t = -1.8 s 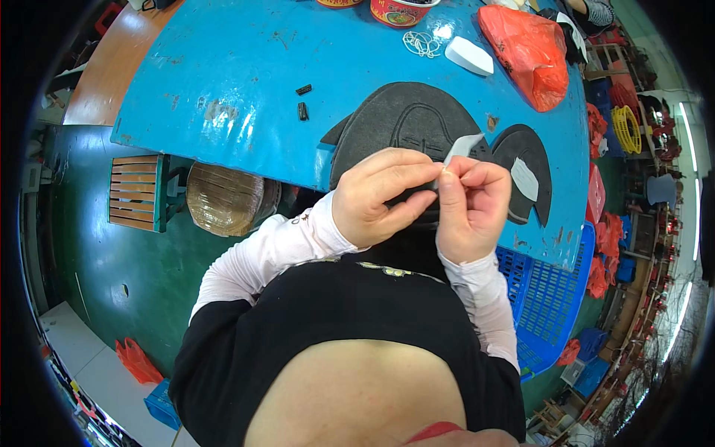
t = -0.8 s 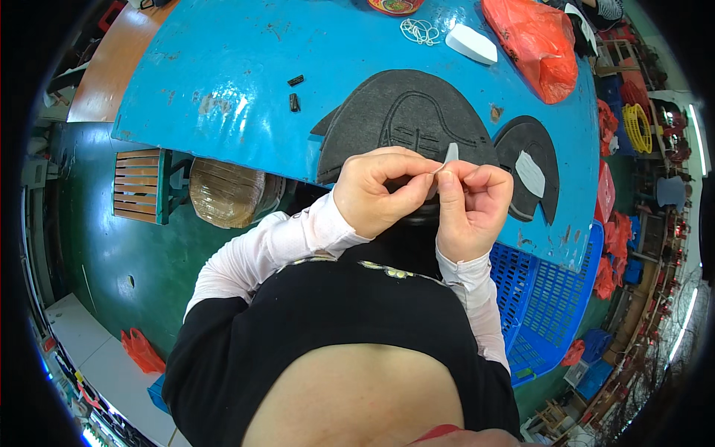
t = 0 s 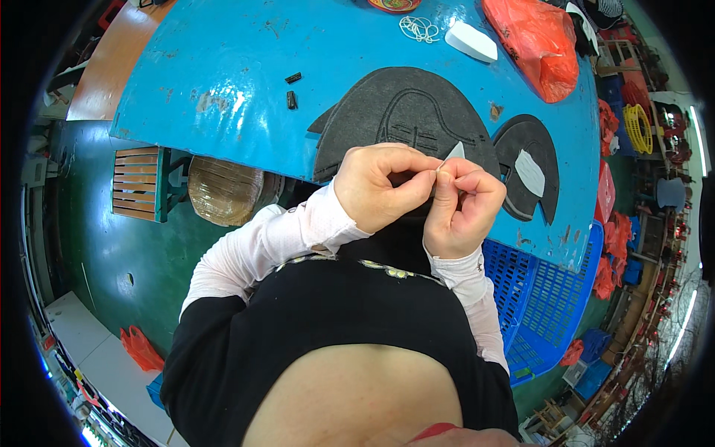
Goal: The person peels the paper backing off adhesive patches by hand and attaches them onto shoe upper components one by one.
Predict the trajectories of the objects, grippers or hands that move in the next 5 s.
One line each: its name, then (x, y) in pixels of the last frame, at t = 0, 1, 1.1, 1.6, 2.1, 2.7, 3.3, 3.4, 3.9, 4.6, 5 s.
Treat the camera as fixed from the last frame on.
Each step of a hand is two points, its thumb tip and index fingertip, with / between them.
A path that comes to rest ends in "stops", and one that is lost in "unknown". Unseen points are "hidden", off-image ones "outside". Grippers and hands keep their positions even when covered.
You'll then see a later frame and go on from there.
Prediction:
white adhesive patch: (455, 153) (437, 144) (429, 155) (451, 153) (480, 197) (449, 184) (440, 187) (445, 181) (435, 133) (403, 145) (410, 147)
left hand: (425, 179)/(436, 171) (408, 167)/(417, 155) (402, 157)/(409, 157) (421, 174)/(429, 164) (331, 121)/(335, 108) (405, 170)/(416, 162) (408, 187)/(412, 180) (407, 181)/(414, 170) (371, 135)/(403, 121) (373, 160)/(403, 133) (330, 157)/(371, 130)
right hand: (438, 175)/(461, 178) (423, 171)/(448, 163) (430, 178)/(456, 171) (434, 176)/(444, 162) (508, 201)/(507, 196) (483, 180)/(473, 164) (470, 177)/(466, 172) (483, 176)/(478, 171) (473, 151)/(464, 143) (382, 191)/(418, 118) (410, 203)/(454, 135)

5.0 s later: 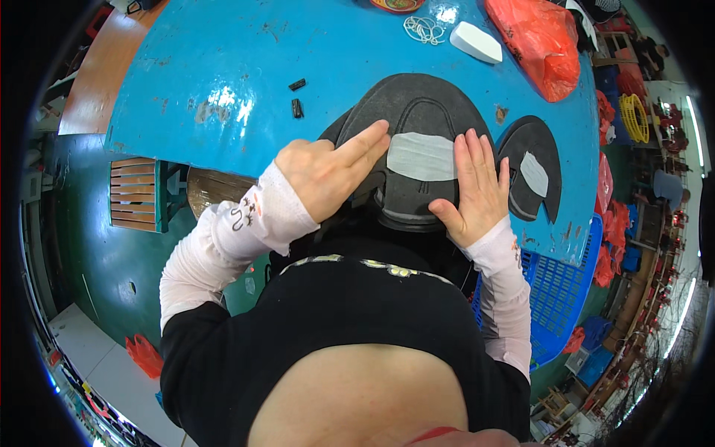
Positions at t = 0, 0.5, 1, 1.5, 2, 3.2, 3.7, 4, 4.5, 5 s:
white adhesive patch: hidden hidden hidden hidden hidden hidden (497, 51) (427, 123) (454, 121) (460, 152)
dark gray shoe upper: (420, 125) (420, 125) (420, 125) (420, 125) (421, 128) (540, 157) stops
left hand: (342, 166)/(383, 138) (352, 192)/(374, 178) (336, 184)/(366, 174) (417, 170)/(443, 148) (343, 114)/(376, 88) (372, 217)/(373, 209) (369, 208)/(343, 85) (441, 138)/(432, 100) (444, 198)/(471, 167) (430, 179)/(444, 164)
right hand: (423, 209)/(465, 140) (362, 138)/(386, 82) (461, 112)/(492, 80) (470, 154)/(490, 144) (466, 156)/(486, 142) (494, 63)/(499, 55) (517, 82)/(506, 80) (483, 179)/(474, 162) (486, 180)/(480, 172) (449, 170)/(442, 170)

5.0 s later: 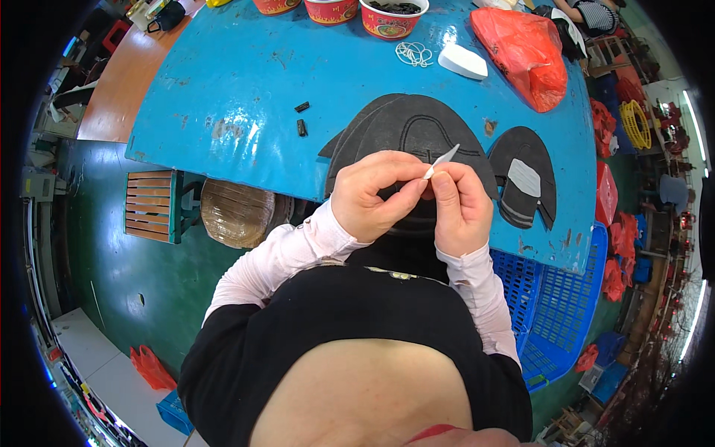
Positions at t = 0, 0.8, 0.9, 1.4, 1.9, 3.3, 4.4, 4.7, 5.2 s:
white adhesive patch: (442, 160) (425, 165) (425, 165) (431, 178) (453, 169) (423, 165) (423, 165) (435, 180) (521, 183)
white adhesive patch: hidden hidden (399, 165) (411, 184) (362, 139) hidden hidden hidden (397, 218)
dark gray shoe upper: (418, 132) (418, 132) (418, 132) (418, 132) (418, 132) (418, 132) (427, 137) (441, 195) (524, 170)
left hand: (417, 186)/(427, 171) (398, 170)/(405, 171) (381, 151)/(390, 157) (399, 176)/(404, 169) (315, 133)/(314, 126) (385, 186)/(403, 166) (385, 204)/(394, 173) (389, 182)/(397, 153) (381, 184)/(401, 113)
right hand: (433, 176)/(428, 178) (424, 183)/(424, 185) (441, 189)/(438, 191) (454, 193)/(440, 170) (494, 183)/(502, 178) (399, 218)/(436, 155) (457, 170)/(486, 151) (488, 202)/(498, 195) (559, 182)/(560, 179)

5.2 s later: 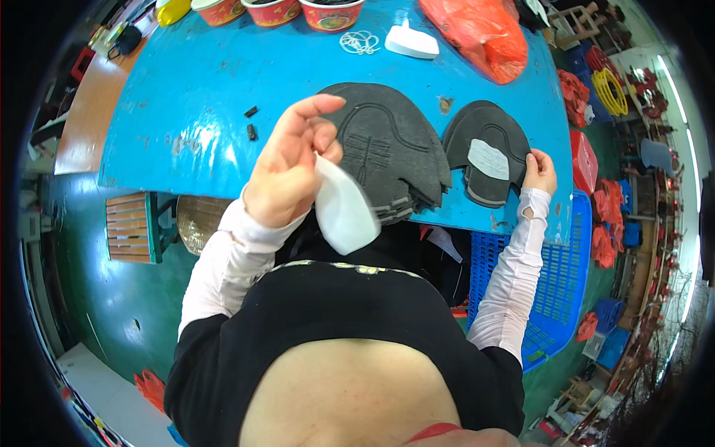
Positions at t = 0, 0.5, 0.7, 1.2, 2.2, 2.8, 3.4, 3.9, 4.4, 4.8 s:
white adhesive patch: (488, 160) (484, 141) stops
white adhesive patch: (343, 209) (361, 160) (359, 162) (392, 131) (400, 165) (370, 157) (380, 177) (293, 163) (340, 123) (389, 150)
dark gray shoe upper: (489, 145) (478, 127) stops
clear backing film: hidden hidden hidden hidden hidden hidden (349, 160) (264, 132) (338, 84) (287, 118)
left hand: (321, 177)/(337, 102) (323, 158)/(321, 96) (323, 161)/(316, 96) (381, 196)/(391, 164) (377, 185)/(393, 171) (347, 158)/(354, 155) (328, 150)/(336, 146) (253, 122)/(241, 115) (298, 77)/(290, 61) (268, 92)/(269, 73)
right hand: (530, 155)/(531, 152) (497, 151)/(504, 136) (430, 171)/(407, 165) (395, 172)/(406, 165) (402, 177)/(403, 178) (418, 184)/(413, 176) (400, 199)/(410, 188) (454, 162)/(451, 149) (362, 183)/(395, 98) (399, 166)/(406, 151)

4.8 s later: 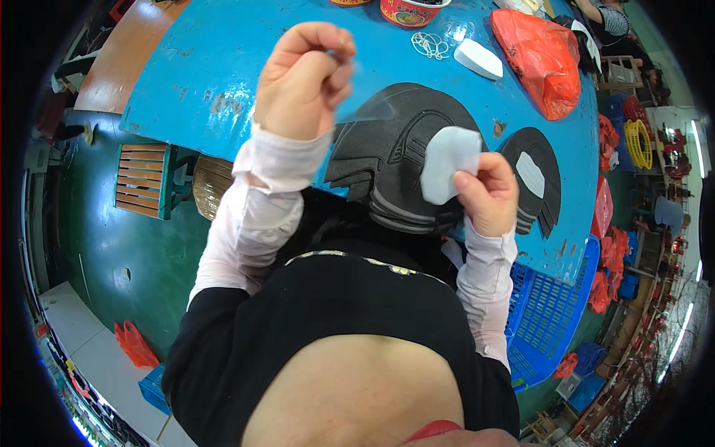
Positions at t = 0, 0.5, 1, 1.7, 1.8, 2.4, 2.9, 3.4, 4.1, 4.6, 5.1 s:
white adhesive patch: (449, 163) (431, 171) (423, 195) (420, 159) (421, 162) (532, 187) stops
white adhesive patch: hidden hidden hidden hidden hidden hidden hidden hidden (482, 61) (404, 162) (440, 179)
dark gray shoe upper: (413, 148) (413, 148) (413, 148) (413, 148) (413, 148) (413, 148) (405, 160) (528, 170) stops
left hand: (351, 74)/(360, 55) (406, 164)/(406, 164) (389, 184)/(381, 185) (392, 193)/(417, 154) (387, 194)/(411, 153) (368, 209)/(388, 168) (392, 222)/(403, 182) (334, 224)/(330, 236) (365, 232)/(378, 222) (419, 206)/(409, 86) (429, 187)/(408, 114)
right hand: (454, 180)/(464, 168) (463, 200)/(476, 173) (450, 194)/(459, 196) (407, 209)/(445, 157) (398, 216)/(441, 157) (455, 169)/(488, 145) (442, 197)/(449, 196) (567, 166)/(580, 156) (498, 76)/(503, 73) (441, 196)/(445, 187) (475, 196)/(474, 195)

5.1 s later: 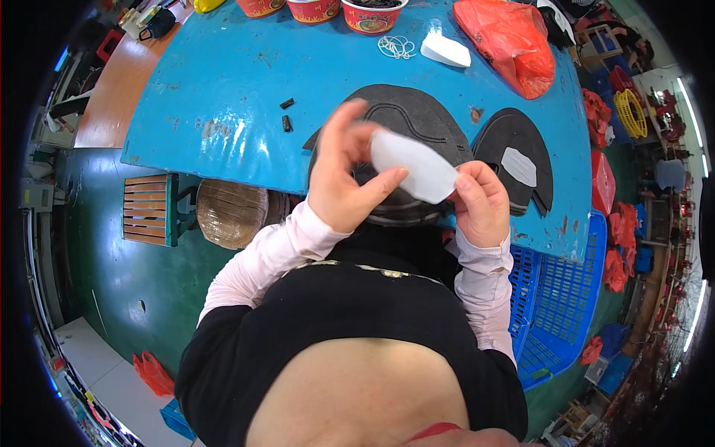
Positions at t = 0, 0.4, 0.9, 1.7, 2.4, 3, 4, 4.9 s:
white adhesive patch: (414, 167) (420, 149) (408, 145) (409, 158) (399, 130) (370, 141) (383, 150) (386, 148)
white adhesive patch: hidden hidden hidden (388, 170) (313, 203) hidden hidden (297, 226)
left hand: (403, 175)/(372, 109) (406, 203)/(415, 169) (388, 179)/(398, 166) (373, 159)/(382, 157) (292, 160)/(319, 147) (329, 209)/(361, 197) (323, 187)/(356, 153) (301, 188)/(333, 153)
right hand: (453, 179)/(453, 178) (416, 174)/(417, 174) (407, 169)/(404, 174) (437, 175)/(431, 153) (431, 151)/(427, 141) (407, 154)/(405, 144) (376, 211)/(405, 141) (426, 155)/(452, 129)

